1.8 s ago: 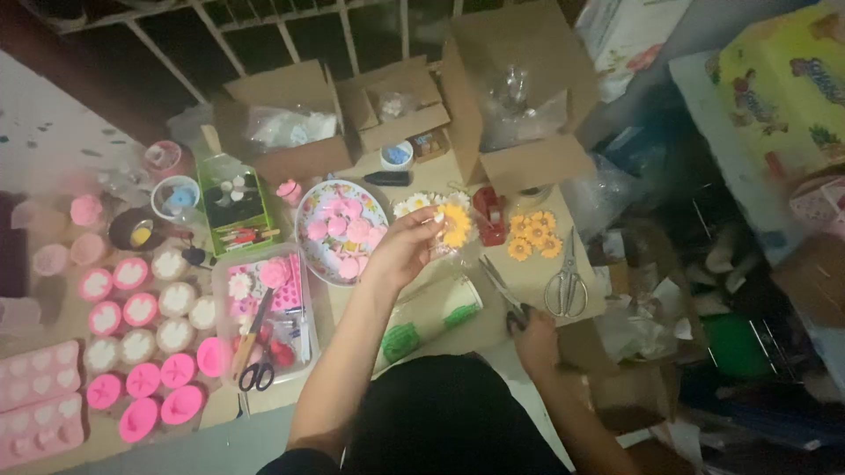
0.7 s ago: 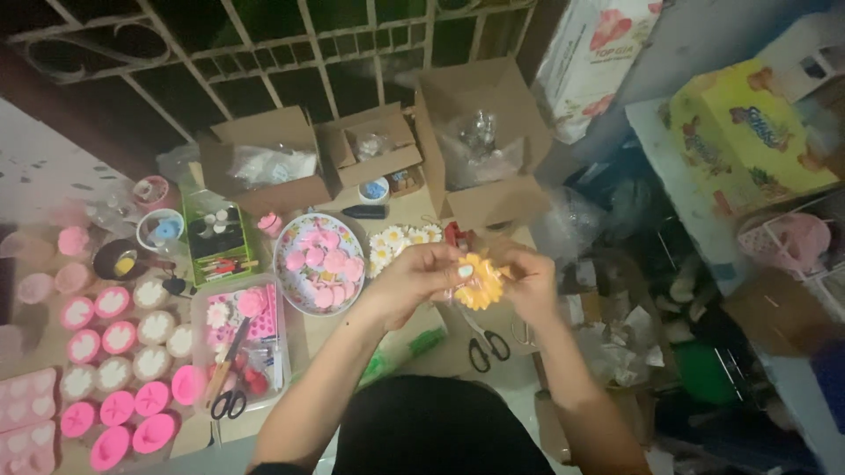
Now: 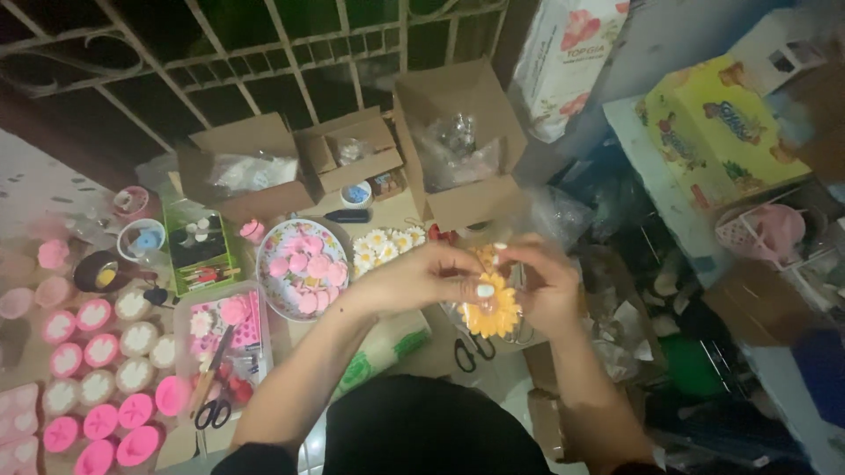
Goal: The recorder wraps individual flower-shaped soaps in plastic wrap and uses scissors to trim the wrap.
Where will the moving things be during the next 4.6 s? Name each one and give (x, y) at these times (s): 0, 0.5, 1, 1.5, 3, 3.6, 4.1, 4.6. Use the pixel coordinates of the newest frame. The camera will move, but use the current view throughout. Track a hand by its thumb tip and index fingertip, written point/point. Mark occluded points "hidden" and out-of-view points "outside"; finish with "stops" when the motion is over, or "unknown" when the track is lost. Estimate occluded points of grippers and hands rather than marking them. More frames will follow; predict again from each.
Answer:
orange flower soap: (491, 307) (469, 274) (464, 263) (471, 261) (483, 266) (486, 260) (488, 277) (486, 282)
left hand: (484, 295)/(493, 297) (453, 228)/(492, 267) (457, 259)/(464, 250) (470, 263)/(467, 247) (480, 270)/(480, 251) (490, 273)/(473, 235) (484, 290)/(480, 265) (483, 288)/(485, 262)
right hand: (497, 289)/(504, 258) (492, 266)/(486, 244) (500, 256)/(491, 224) (506, 256)/(508, 256) (519, 265)/(513, 261) (507, 274)/(521, 243) (523, 251)/(534, 250) (496, 266)/(482, 257)

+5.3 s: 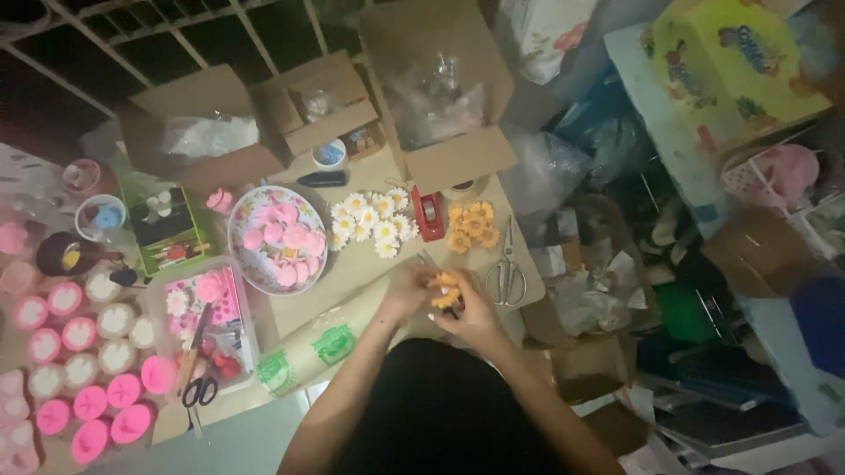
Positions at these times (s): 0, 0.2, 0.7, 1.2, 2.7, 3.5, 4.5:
orange flower soap: (445, 290) (448, 296) (478, 260) stops
roll of plastic wrap: (333, 338) (333, 338) (333, 338) (333, 338) (314, 340) (332, 330) (316, 335)
white daisy soap: (384, 232) (384, 232) (384, 232) (384, 232) (384, 232) (384, 232) (342, 282)
left hand: (448, 296)/(447, 279) (448, 299)/(442, 292) (351, 366)/(354, 362) (292, 429)/(306, 427) (332, 304)/(335, 296) (297, 305)/(303, 302) (302, 295)/(308, 288)
right hand: (436, 315)/(453, 266) (441, 312)/(445, 277) (467, 271)/(489, 250) (473, 272)/(478, 277) (347, 293)/(345, 287) (410, 281)/(418, 278) (343, 279)/(342, 267)

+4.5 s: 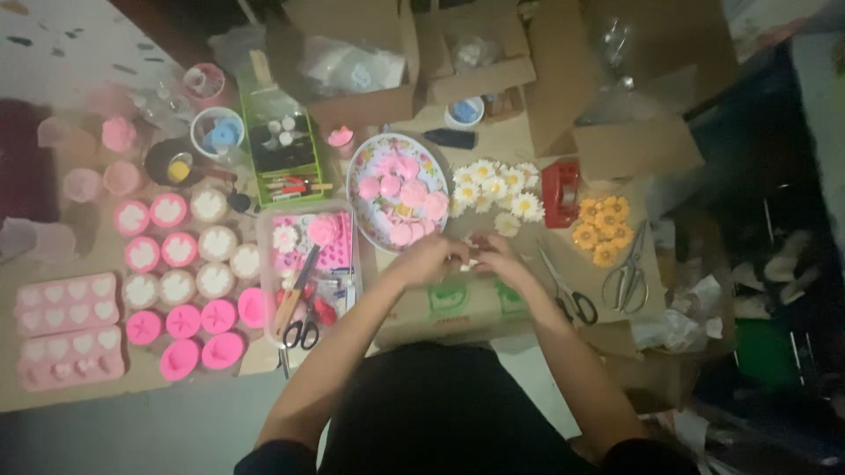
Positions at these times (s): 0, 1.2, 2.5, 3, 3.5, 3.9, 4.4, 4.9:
black-handled scissors: (564, 289) (564, 289) (564, 289) (564, 289) (564, 289) (562, 295) (582, 316) (540, 303)
white daisy soap: (471, 255) (451, 279) (451, 280) (450, 269) (451, 274) (451, 273) (459, 280) (463, 282)
left hand: (457, 267)/(465, 261) (449, 265)/(449, 268) (448, 271)/(452, 273) (449, 272)/(448, 260) (448, 273)/(449, 267) (451, 270)/(454, 261) (457, 275)/(458, 270) (461, 281)/(468, 273)
right hand: (474, 252)/(469, 238) (458, 288)/(452, 266) (457, 288)/(454, 274) (459, 280)/(460, 271) (465, 279)/(471, 266) (569, 317)/(575, 308) (595, 343)/(598, 318) (567, 327)/(568, 292)

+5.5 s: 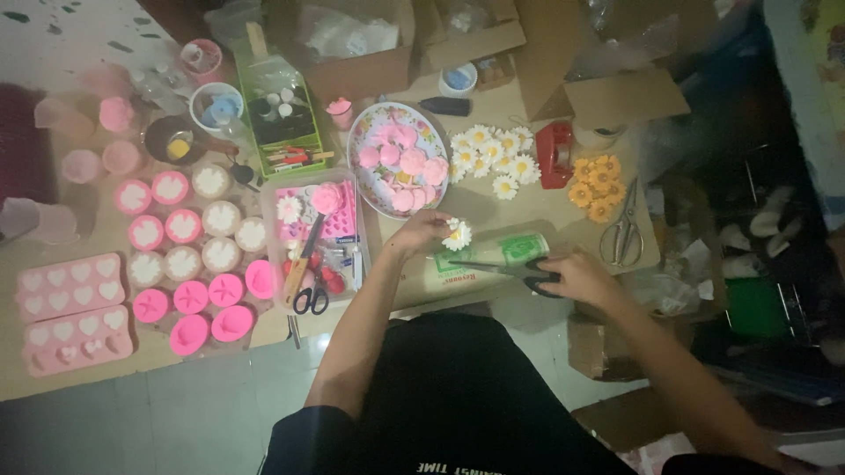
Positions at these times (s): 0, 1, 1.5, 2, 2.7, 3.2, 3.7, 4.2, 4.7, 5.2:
black-handled scissors: (518, 272) (486, 283) (562, 254) (603, 260) stops
white daisy soap: (456, 235) (449, 202) (524, 153) (586, 158) (614, 194) (630, 229) (620, 165) (625, 162) (606, 172) (592, 170)
left hand: (453, 232)/(456, 226) (443, 201)/(445, 192) (511, 150)/(514, 141) (584, 141)/(595, 140) (617, 181)/(623, 176) (630, 211)/(632, 203) (619, 164)/(610, 137) (631, 181)/(629, 132) (612, 186)/(624, 144) (610, 185)/(624, 145)
right hand: (542, 289)/(541, 264) (492, 307)/(495, 301) (557, 269)/(573, 262) (593, 200)/(594, 190) (614, 193)/(615, 181) (636, 215)/(661, 206) (681, 176)/(693, 151) (650, 179)/(661, 173) (658, 154)/(655, 154) (583, 168)/(575, 141)

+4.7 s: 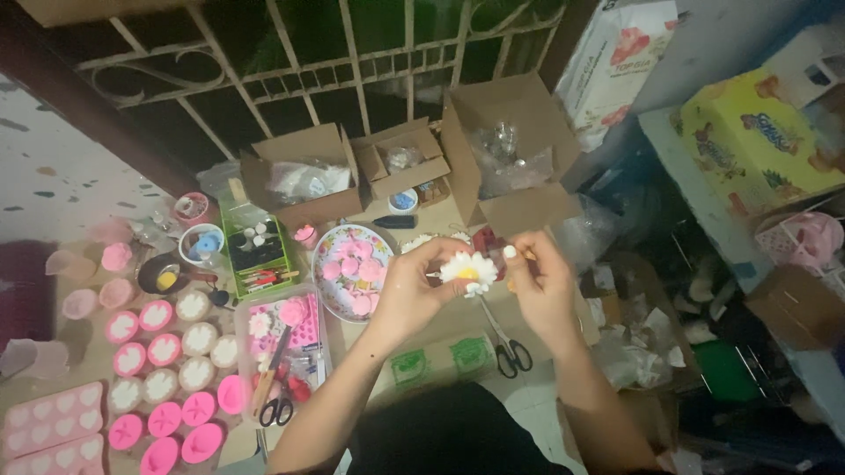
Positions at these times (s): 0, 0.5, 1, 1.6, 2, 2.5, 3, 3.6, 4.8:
roll of plastic wrap: (422, 365) (422, 365) (422, 365) (422, 365) (422, 365) (422, 365) (422, 365) (422, 365) (400, 371)
white daisy soap: (469, 272) (468, 269) (466, 267) (474, 262) (478, 261) (478, 270) (477, 279) (428, 354) (422, 219)
left hand: (468, 283)/(469, 251) (472, 281)/(472, 251) (469, 274)/(469, 249) (477, 277)/(475, 252) (482, 275)/(473, 248) (471, 273)/(471, 256) (477, 287)/(474, 265) (431, 346)/(429, 330) (319, 399)/(316, 398)
right hand: (510, 253)/(509, 253) (471, 267)/(463, 246) (482, 276)/(467, 276) (512, 240)/(506, 225) (511, 263)/(511, 262) (515, 254)/(515, 262) (488, 277)/(476, 269) (440, 360)/(438, 329) (450, 280)/(457, 283)

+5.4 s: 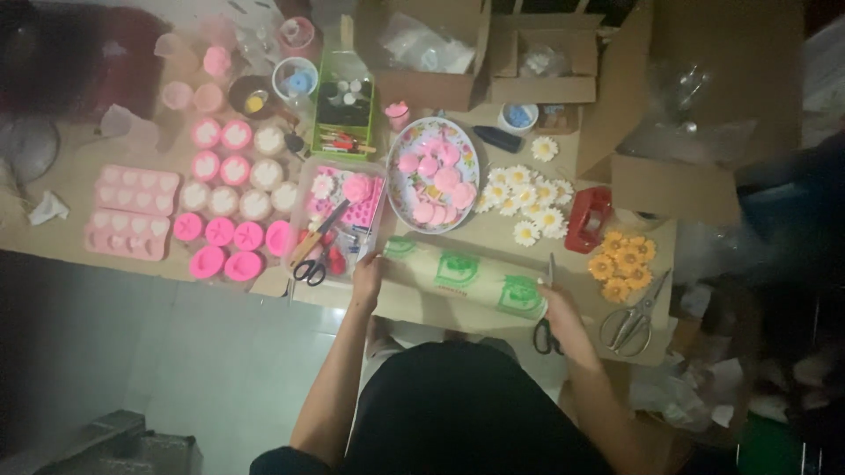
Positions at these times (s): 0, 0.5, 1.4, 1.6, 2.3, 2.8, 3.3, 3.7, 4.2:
roll of plastic wrap: (462, 276) (452, 277) (433, 277) (431, 281) (440, 284) (457, 299) (455, 281) (433, 281) (420, 276)
white daisy soap: hidden hidden hidden hidden hidden hidden (536, 213) (435, 224) (423, 230)
left hand: (380, 259)/(384, 252) (395, 265)/(388, 250) (407, 244)/(413, 242) (405, 247)/(408, 240) (398, 248)/(403, 243) (406, 244)/(411, 241) (410, 229)/(416, 230) (418, 220)/(427, 221) (410, 212)/(428, 204)
right hand: (537, 283)/(525, 285) (449, 265)/(459, 241) (447, 249)/(444, 245) (446, 249)/(443, 244) (501, 260)/(517, 248) (524, 278)/(540, 270) (532, 221)/(548, 206) (435, 226)/(431, 217) (437, 220)/(426, 218)

